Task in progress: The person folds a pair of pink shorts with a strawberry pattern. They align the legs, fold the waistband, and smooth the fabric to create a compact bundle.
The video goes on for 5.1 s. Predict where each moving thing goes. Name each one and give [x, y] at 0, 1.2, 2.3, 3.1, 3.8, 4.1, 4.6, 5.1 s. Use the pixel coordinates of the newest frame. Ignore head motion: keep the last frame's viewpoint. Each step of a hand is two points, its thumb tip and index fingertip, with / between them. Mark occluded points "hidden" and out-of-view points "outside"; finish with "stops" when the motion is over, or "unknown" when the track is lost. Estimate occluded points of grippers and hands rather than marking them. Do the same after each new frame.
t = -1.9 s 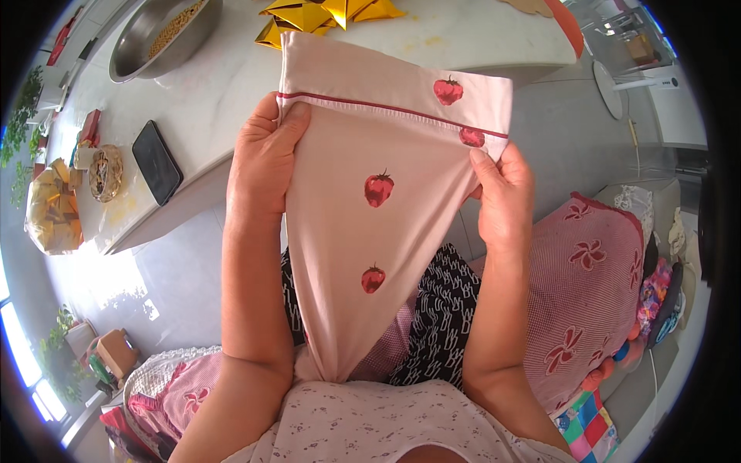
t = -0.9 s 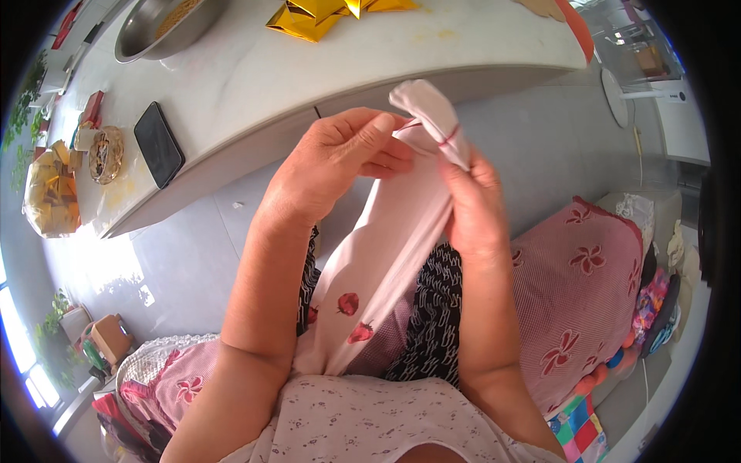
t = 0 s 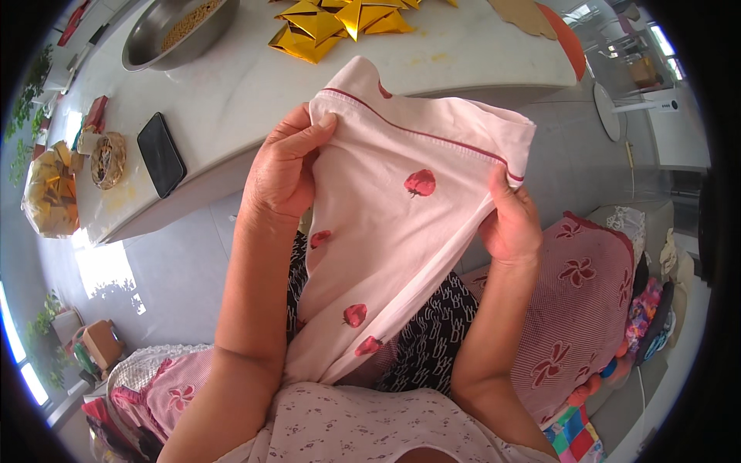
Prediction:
left hand: [329, 116]/[341, 102] [326, 113]/[330, 100] [328, 126]/[337, 110] [316, 103]/[333, 100] [315, 112]/[322, 106] [310, 126]/[303, 119] [302, 125]/[288, 124] [294, 113]/[303, 108]
right hand: [497, 166]/[475, 149] [513, 164]/[507, 141] [500, 188]/[494, 146] [485, 164]/[480, 150] [493, 162]/[498, 150] [497, 173]/[508, 164] [511, 173]/[520, 183] [514, 176]/[521, 182]

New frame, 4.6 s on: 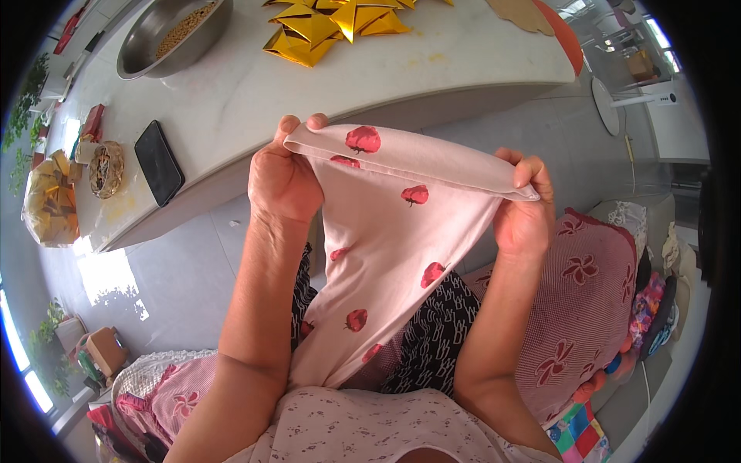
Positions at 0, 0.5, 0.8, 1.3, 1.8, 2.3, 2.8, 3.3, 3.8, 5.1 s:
pink strawberry-print shorts: [388, 241] [388, 239] [388, 239] [387, 238] [386, 238] [390, 241] [392, 241] [388, 252] [370, 276] [366, 283]
left hand: [299, 130]/[285, 130] [291, 119]/[300, 114] [314, 131]/[320, 106] [310, 119]/[322, 111] [321, 127]/[329, 118] [329, 129]/[340, 122] [316, 114]/[328, 117] [367, 136]/[372, 146] [398, 147]/[404, 159] [416, 163]/[415, 162]
right hand: [512, 175]/[521, 185] [515, 177]/[522, 184] [510, 177]/[521, 177] [506, 175]/[513, 170] [515, 158]/[502, 158] [514, 154]/[504, 153] [526, 153]/[514, 150] [507, 156]/[492, 148] [453, 171]/[434, 161] [420, 178]/[421, 168]

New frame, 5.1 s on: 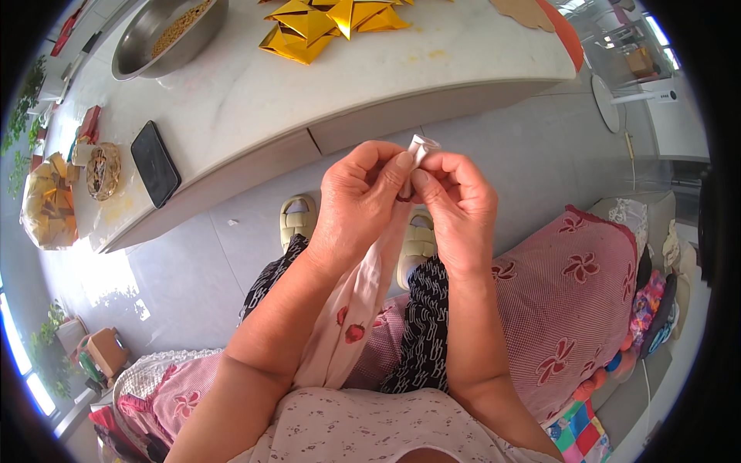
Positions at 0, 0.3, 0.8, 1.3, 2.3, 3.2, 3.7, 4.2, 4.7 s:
pink strawberry-print shorts: [361, 284] [358, 289] [432, 334] [434, 387] [429, 436] [449, 392] [464, 452] outside outside
left hand: [411, 161]/[410, 160] [432, 198]/[429, 168] [365, 356]/[372, 287] [303, 402]/[306, 369] [294, 410]/[304, 396] [397, 364]/[404, 341] [431, 426]/[446, 417] outside outside/[355, 453]
right hand: [416, 176]/[417, 167] [436, 169]/[449, 149] [617, 269]/[617, 265] [609, 394]/[611, 391] [542, 424]/[548, 414] [448, 411]/[459, 406] [540, 454]/[539, 448] [557, 457]/[567, 441] [575, 454]/[585, 447]

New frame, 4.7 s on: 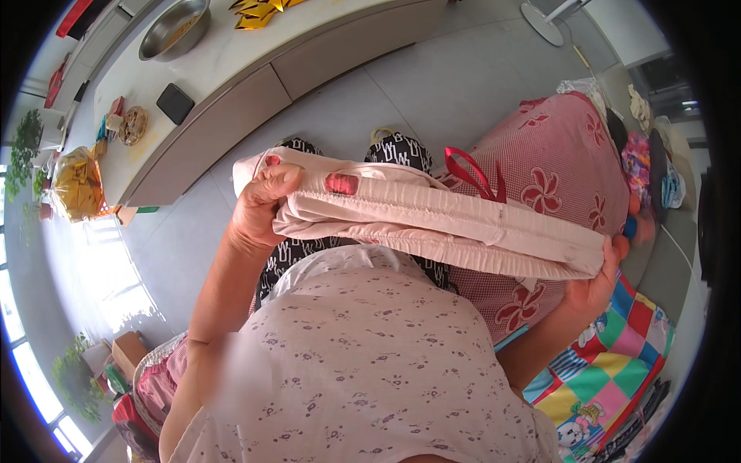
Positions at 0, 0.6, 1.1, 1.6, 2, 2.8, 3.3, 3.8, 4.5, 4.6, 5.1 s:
pink strawberry-print shorts: [423, 218] [419, 211] [431, 177] [400, 187] [400, 158] [378, 178] [378, 177] [393, 121] [489, 34] [422, 112] [365, 180]
left hand: [281, 175]/[300, 163] [315, 161]/[338, 165] [367, 141]/[363, 104] [361, 213]/[359, 176] [309, 152]/[320, 149] [259, 179]/[252, 161] [218, 161]/[232, 155] [136, 96]/[167, 72] unknown
right hand: [611, 240]/[620, 233] [574, 220]/[572, 205] [551, 168]/[546, 153] [453, 234]/[463, 207] [524, 217]/[518, 220] [469, 226]/[480, 205] [525, 224]/[525, 206] [633, 182]/[631, 155] unknown

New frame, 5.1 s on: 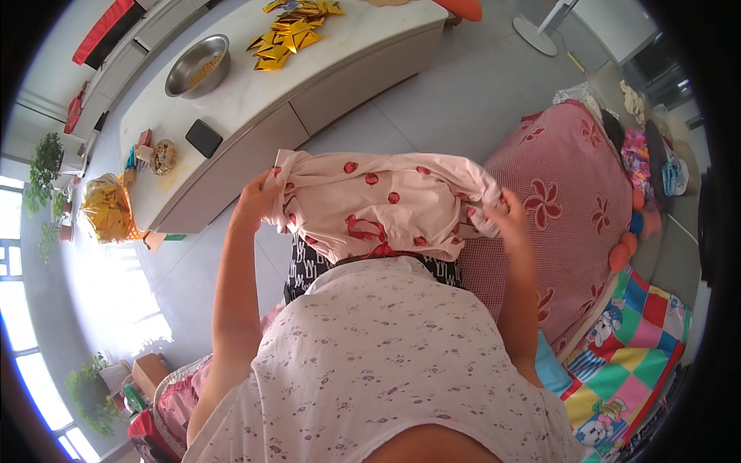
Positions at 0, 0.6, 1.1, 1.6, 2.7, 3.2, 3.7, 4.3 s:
pink strawberry-print shorts: [380, 203] [408, 202] [410, 200] [394, 200] outside outside outside outside
left hand: [281, 180]/[281, 170] [248, 196]/[257, 191] [324, 217]/[318, 185] [331, 254]/[344, 237] unknown
right hand: [488, 205]/[491, 190] [564, 215]/[561, 209] [482, 248]/[479, 243] [443, 254]/[446, 238] unknown

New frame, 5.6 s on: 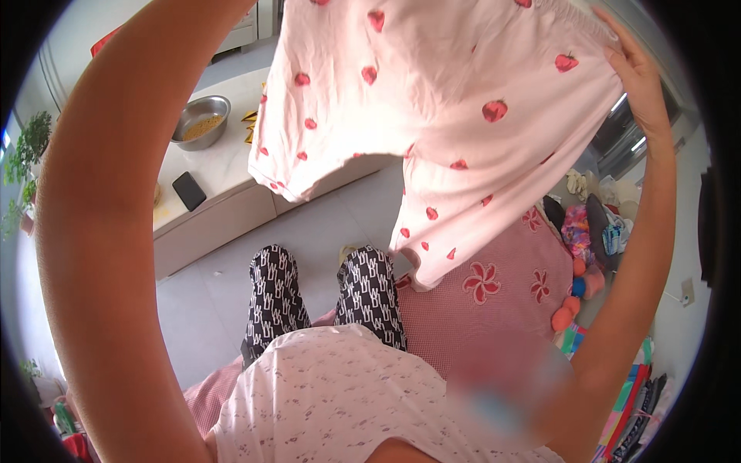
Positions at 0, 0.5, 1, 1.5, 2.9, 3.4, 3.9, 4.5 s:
pink strawberry-print shorts: [423, 104] [445, 125] [445, 126] [434, 135] [419, 146] [433, 114] [436, 115] [410, 140]
left hand: outside outside outside [377, 19]/[389, 1] outside outside outside [308, 16]/outside
right hand: [607, 48]/[593, 17] [617, 65]/[602, 39] [604, 82]/[584, 61] [593, 77]/[585, 60] [564, 40]/[567, 54] [574, 56]/[578, 59] [580, 60]/[579, 67] [549, 72]/[545, 68]

